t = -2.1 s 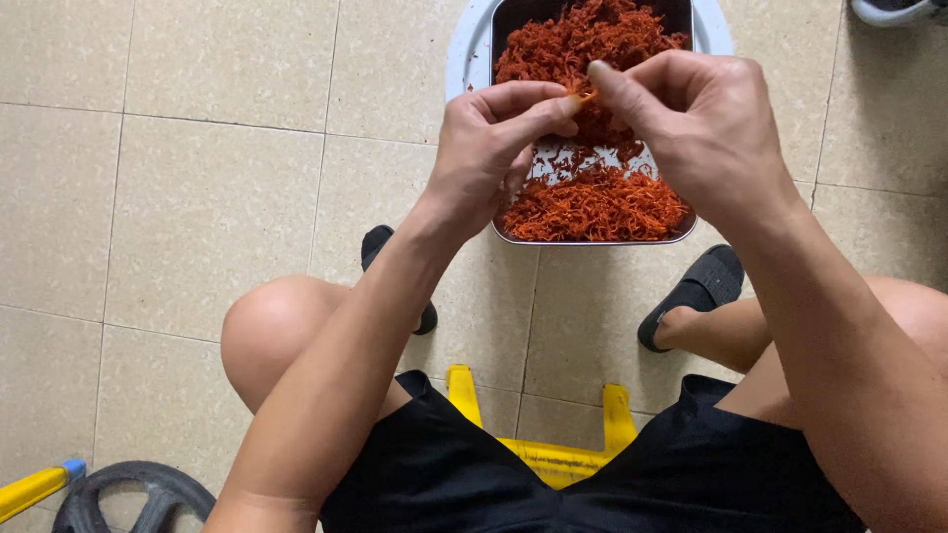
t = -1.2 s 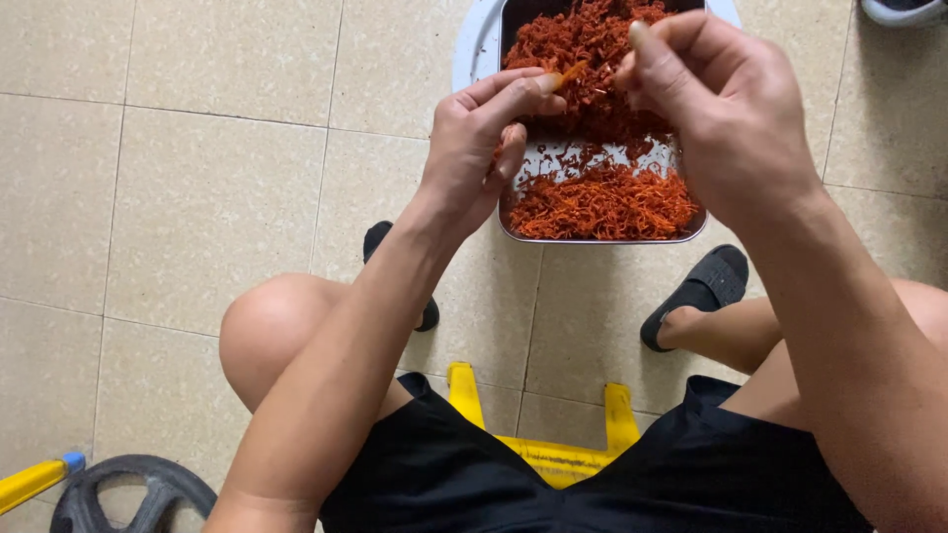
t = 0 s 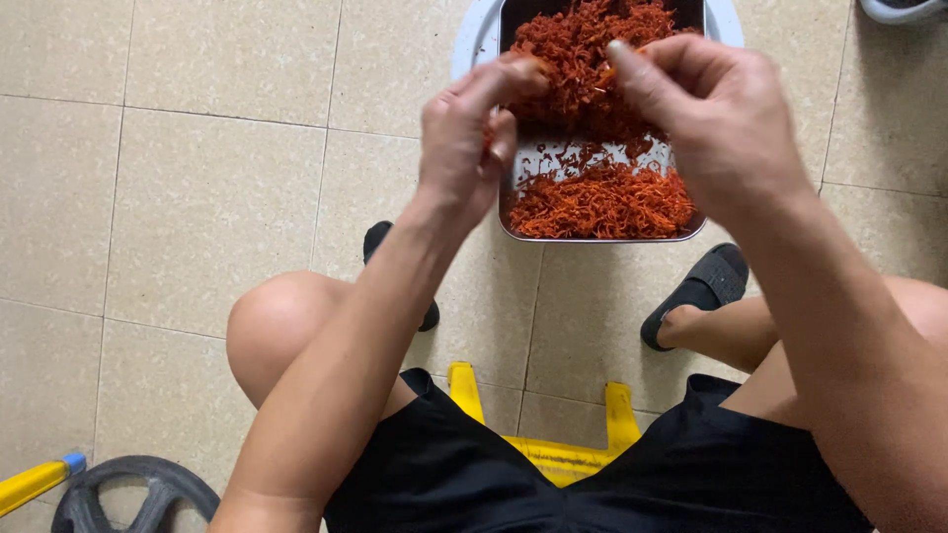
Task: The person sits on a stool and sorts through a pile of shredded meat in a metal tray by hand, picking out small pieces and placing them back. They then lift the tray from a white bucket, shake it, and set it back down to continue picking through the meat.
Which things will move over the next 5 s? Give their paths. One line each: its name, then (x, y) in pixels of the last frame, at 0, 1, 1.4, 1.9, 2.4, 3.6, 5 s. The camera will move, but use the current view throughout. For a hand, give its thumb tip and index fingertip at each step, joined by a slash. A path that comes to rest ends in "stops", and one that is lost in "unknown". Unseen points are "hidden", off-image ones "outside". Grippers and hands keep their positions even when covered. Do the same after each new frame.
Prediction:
small clump of red shredded meat: (533, 68) (596, 95) (599, 102) (591, 100) (597, 102) (583, 122) (591, 142)
left hand: (530, 80)/(540, 68) (567, 104)/(589, 99) (578, 110)/(598, 106) (575, 106)/(591, 103) (572, 102)/(591, 92) (577, 129)/(588, 118) (584, 149)/(592, 102)
right hand: (620, 68)/(615, 82) (623, 63)/(613, 94) (614, 81)/(607, 85) (603, 86)/(601, 89) (615, 75)/(608, 87) (587, 111)/(600, 121) (598, 130)/(602, 136)

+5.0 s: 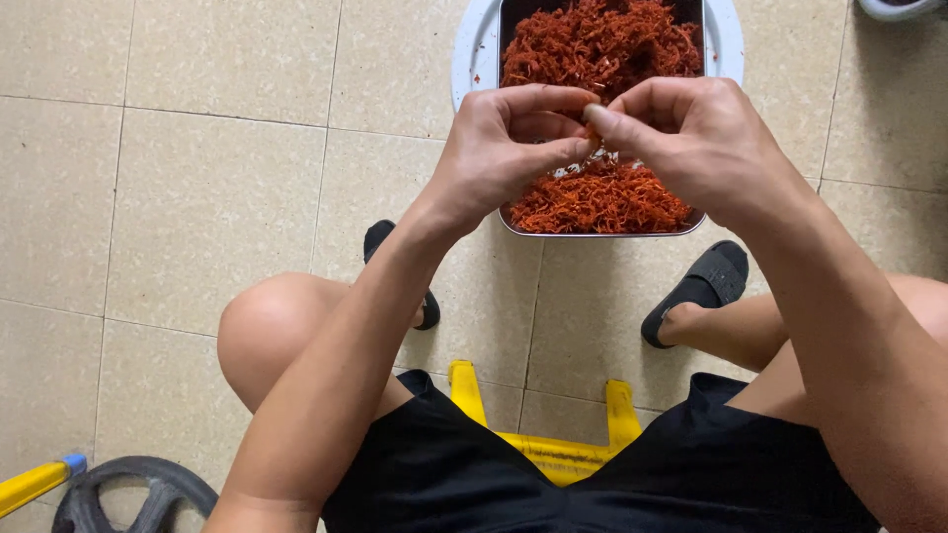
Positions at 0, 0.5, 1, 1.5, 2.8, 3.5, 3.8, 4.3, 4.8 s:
small clump of red shredded meat: (591, 136) (586, 134) (586, 129) (597, 126) (592, 119) (559, 99) (585, 118) (586, 162) (537, 167)
left hand: (584, 143)/(592, 97) (576, 150)/(574, 95) (576, 145)/(571, 94) (581, 142)/(580, 85) (569, 119)/(585, 118) (530, 94)/(550, 93) (571, 113)/(584, 124) (582, 160)/(552, 178) (534, 91)/(579, 128)
right hand: (598, 125)/(602, 131) (602, 141)/(599, 124) (612, 131)/(605, 118) (602, 107)/(607, 137) (601, 106)/(595, 101) (621, 92)/(617, 98) (597, 108)/(596, 110) (609, 162)/(618, 148) (590, 147)/(589, 132)

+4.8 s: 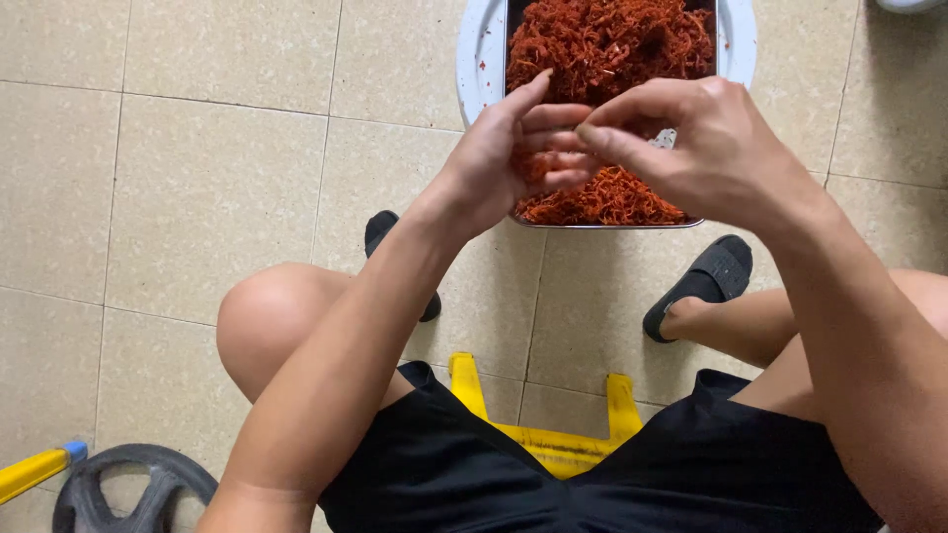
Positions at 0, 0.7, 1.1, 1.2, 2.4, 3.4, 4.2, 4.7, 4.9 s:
small clump of red shredded meat: (545, 157) (596, 109) (604, 108) (587, 98) (609, 108) (577, 84) (578, 81) (605, 101) (609, 101)
left hand: (543, 78)/(588, 118) (568, 113)/(600, 95) (576, 113)/(594, 94) (567, 102)/(582, 78) (601, 115)/(615, 103) (559, 91)/(573, 83) (559, 83)/(576, 72) (592, 104)/(607, 92) (602, 107)/(615, 96)
right hand: (600, 137)/(599, 121) (614, 108)/(624, 104) (627, 102)/(631, 97) (633, 90)/(634, 89) (619, 100)/(616, 107) (617, 125)/(613, 102) (627, 75)/(632, 81) (615, 88)/(613, 87) (618, 90)/(617, 91)

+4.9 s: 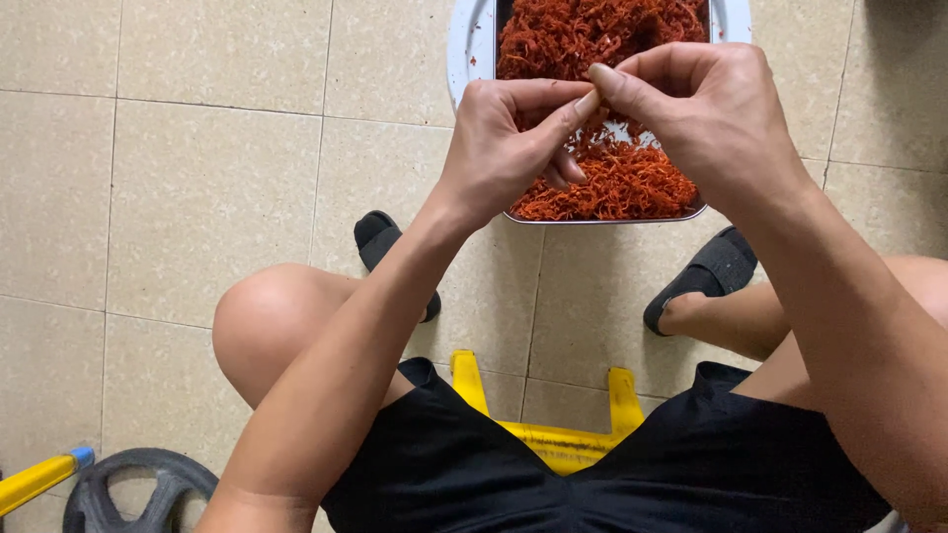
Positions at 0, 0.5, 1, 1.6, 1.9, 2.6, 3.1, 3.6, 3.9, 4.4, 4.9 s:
small clump of red shredded meat: (597, 93) (596, 92) (590, 96) (572, 97) (575, 108) (617, 106) (588, 110) (557, 99) (593, 131) (558, 148) (560, 106)
left hand: (589, 99)/(603, 87) (591, 92)/(604, 88) (583, 104)/(591, 95) (555, 95)/(570, 91) (566, 109)/(579, 105) (607, 106)/(620, 106) (581, 115)/(589, 114) (540, 95)/(549, 93) (579, 118)/(570, 137) (563, 63)/(609, 109) (545, 66)/(570, 76)
right hand: (605, 81)/(605, 82) (603, 79)/(608, 84) (595, 83)/(593, 102) (601, 100)/(600, 86) (584, 102)/(585, 103) (626, 94)/(624, 98) (590, 96)/(589, 105) (601, 92)/(592, 110) (632, 132)/(634, 116) (611, 138)/(610, 117) (593, 104)/(595, 102)

